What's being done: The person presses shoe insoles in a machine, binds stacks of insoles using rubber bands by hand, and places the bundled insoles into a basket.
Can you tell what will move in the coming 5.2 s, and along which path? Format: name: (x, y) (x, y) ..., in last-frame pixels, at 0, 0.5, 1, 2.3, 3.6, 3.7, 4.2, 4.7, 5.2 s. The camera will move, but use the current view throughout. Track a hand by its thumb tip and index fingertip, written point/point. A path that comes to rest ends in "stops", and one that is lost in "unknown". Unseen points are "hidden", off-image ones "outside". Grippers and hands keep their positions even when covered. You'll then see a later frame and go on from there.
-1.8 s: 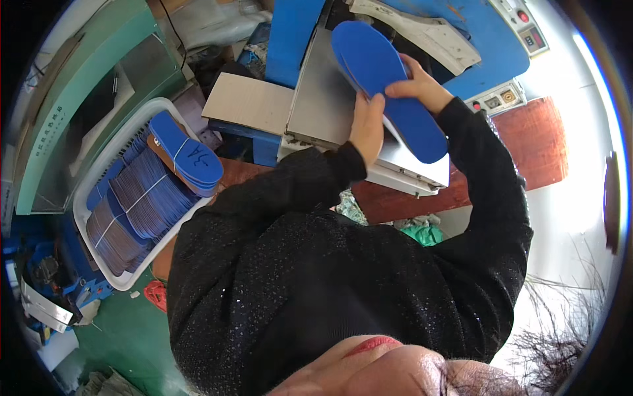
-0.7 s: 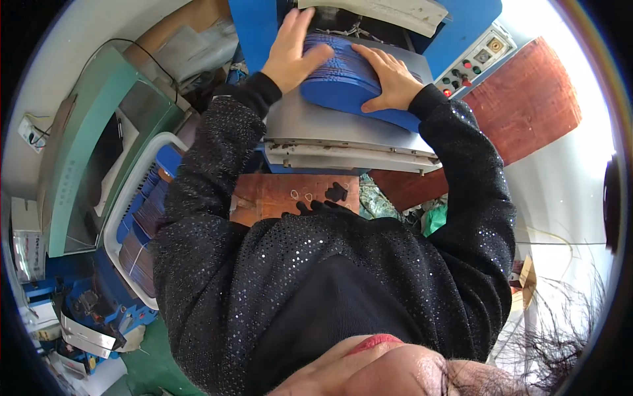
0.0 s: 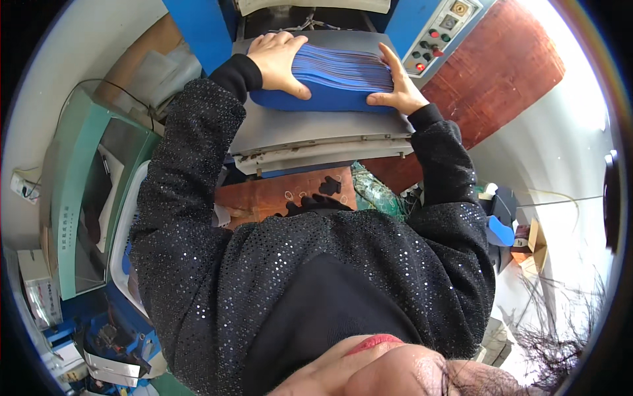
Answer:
stack of blue insoles: (331, 79) (334, 81) (334, 81) (377, 69) (367, 76) stops
stack of blue insoles: (500, 232) (500, 232) (500, 232) (500, 232) (496, 231) (495, 232) (503, 235) (527, 122) (391, 31)
left hand: (300, 94)/(303, 37) (300, 94)/(303, 37) (302, 95)/(301, 40) (351, 80)/(377, 43) (484, 223)/(466, 207) (484, 222)/(464, 208) (493, 235)/(477, 215) (495, 178)/(475, 127) (301, 50)/(266, 14)
right hand: (366, 102)/(381, 47) (421, 60)/(387, 52) (376, 58)/(388, 23) (397, 81)/(397, 47) (486, 233)/(479, 242) (488, 233)/(481, 240) (500, 244)/(493, 234) (534, 145)/(517, 124) (449, 29)/(408, 41)

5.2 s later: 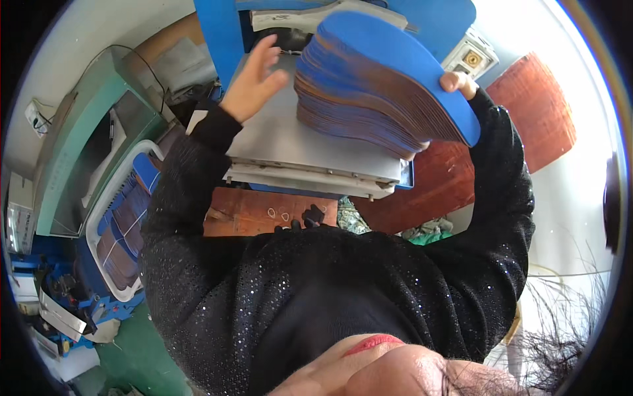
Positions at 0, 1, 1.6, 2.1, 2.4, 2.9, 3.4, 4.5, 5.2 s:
stack of blue insoles: (346, 121) (346, 121) (357, 126) (350, 115) (365, 123) stops
stack of blue insoles: (381, 74) (385, 71) (385, 82) (391, 79) (390, 76) (426, 112) stops
white rubber band: hidden hidden hidden hidden hidden hidden hidden (449, 287) (390, 191)
left hand: (289, 80)/(270, 38) (316, 32)/outside (291, 41)/(315, 44) (290, 8)/(302, 3) (299, 15)/(292, 1) (384, 210)/(393, 190) (395, 263)/(400, 262) (406, 268)/(413, 263) (380, 183)/(387, 197)
right hand: (445, 80)/(402, 88) (508, 108)/(495, 71) (452, 120)/(444, 104) (469, 106)/(479, 86) (463, 92)/(474, 80) (409, 327)/(407, 328) (410, 348)/(407, 349) (443, 294)/(441, 293) (447, 248)/(447, 251)

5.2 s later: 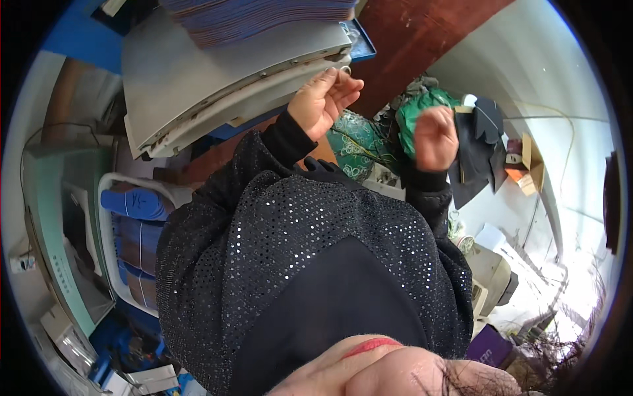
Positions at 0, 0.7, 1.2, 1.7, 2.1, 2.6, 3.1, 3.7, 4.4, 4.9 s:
stack of blue insoles: (267, 25) (267, 25) (267, 25) (267, 25) (267, 25) (267, 7) (286, 11) (249, 37) (268, 47) (257, 56)
stack of blue insoles: (213, 6) (213, 6) (213, 6) (213, 6) (213, 6) outside (228, 64) (180, 80) (205, 84) (199, 90)
white rubber band: (343, 72) (405, 124) (197, 104) outside outside outside outside (180, 52) stops
left hand: (329, 67)/(346, 80) (396, 117)/(402, 111) (291, 109)/(268, 97) unknown
right hand: (447, 112)/(449, 115) (385, 132)/(386, 118) (373, 97)/(390, 103) outside (326, 37)/outside (319, 21)/(316, 4) (309, 47)/(335, 13) (304, 90)/(307, 42) outside/(291, 16) outside/(273, 6)

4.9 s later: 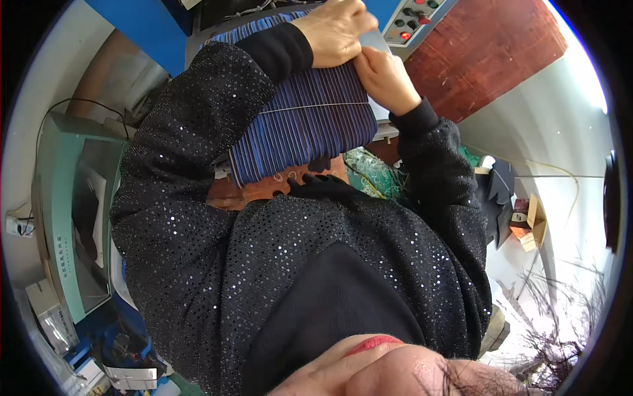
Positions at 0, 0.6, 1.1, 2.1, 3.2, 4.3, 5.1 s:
stack of blue insoles: (336, 107) (327, 110) (329, 97) (325, 104) (298, 121) (292, 131) (297, 140)
stack of blue insoles: (275, 124) (265, 125) (259, 124) (254, 140) (268, 170) (281, 182) (293, 196)
white rubber band: (315, 106) (285, 114) (291, 108) hidden hidden hidden hidden
left hand: (361, 41)/(359, 33) (355, 66)/(359, 58) (369, 49)/(361, 48) (378, 38)/(361, 55) (326, 71)/(327, 67) (326, 98)/(326, 90) (334, 105)/(334, 98)
right hand: (352, 52)/(359, 64) (350, 103)/(352, 93) (385, 61)/(385, 56) (389, 69)/(392, 65) (417, 265)/(418, 268) (457, 286)/(459, 287) (470, 299)/(469, 300)

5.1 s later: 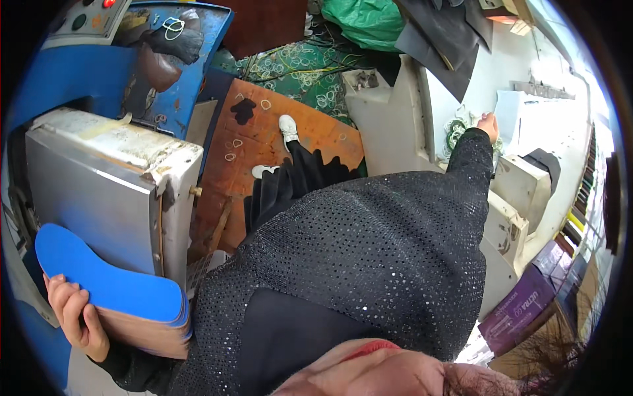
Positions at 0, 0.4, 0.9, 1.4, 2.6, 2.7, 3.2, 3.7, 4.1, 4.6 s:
stack of blue insoles: (117, 287) (126, 282) (145, 279) (146, 238) (160, 204) (136, 205) (141, 255) (142, 292) (92, 330) (114, 262)
stack of blue insoles: (148, 342) (154, 335) (160, 303) (159, 266) (149, 225) (119, 223) (201, 269) (162, 304) (130, 337) (135, 292)
white rubber band: hidden hidden hidden (218, 250) (136, 323) (131, 334) (135, 341) (163, 348) (134, 342) (129, 293)
left hand: (86, 301)/(80, 294) (77, 286)/(71, 271) (83, 293)/(73, 258) (67, 252)/(64, 216) (79, 215)/(76, 193) (80, 217)/(75, 197) (116, 272)/(101, 242) (112, 305)/(67, 280) unknown
right hand: (489, 114)/(488, 114) (394, 28)/(395, 19) (64, 324)/(57, 326) (256, 210)/(238, 184) (189, 341)/(183, 343) (183, 355)/(177, 355) (167, 345)/(163, 339) (133, 358)/(123, 368) (127, 320)/(109, 332) (94, 328)/(88, 315)

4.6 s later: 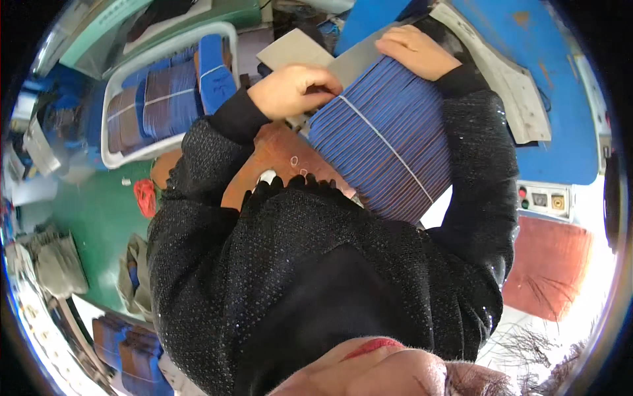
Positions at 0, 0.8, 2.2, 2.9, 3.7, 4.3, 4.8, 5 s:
stack of blue insoles: (410, 163) (410, 172) (419, 188) (419, 197) (437, 189) (436, 180) (383, 185) (301, 148)
stack of blue insoles: (361, 119) (357, 133) (384, 135) (366, 145) (380, 138) (379, 139) (331, 128) (235, 104)
white rubber band: (388, 145) (388, 156) (419, 164) (433, 149) (425, 147) (418, 149) (365, 143) (274, 113)
left hand: (328, 98)/(335, 92) (328, 116)/(330, 111) (487, 202)/(491, 196) (487, 198)/(467, 187) (349, 187)/(357, 110) (363, 164)/(367, 124) (317, 177)/(289, 124) (237, 170)/(192, 121)
right hand: (380, 45)/(380, 44) (362, 81)/(362, 74) (441, 204)/(447, 205) (493, 200)/(496, 205) (461, 209)/(468, 186) (472, 206)/(464, 189) (413, 200)/(416, 172) (342, 155)/(348, 118)

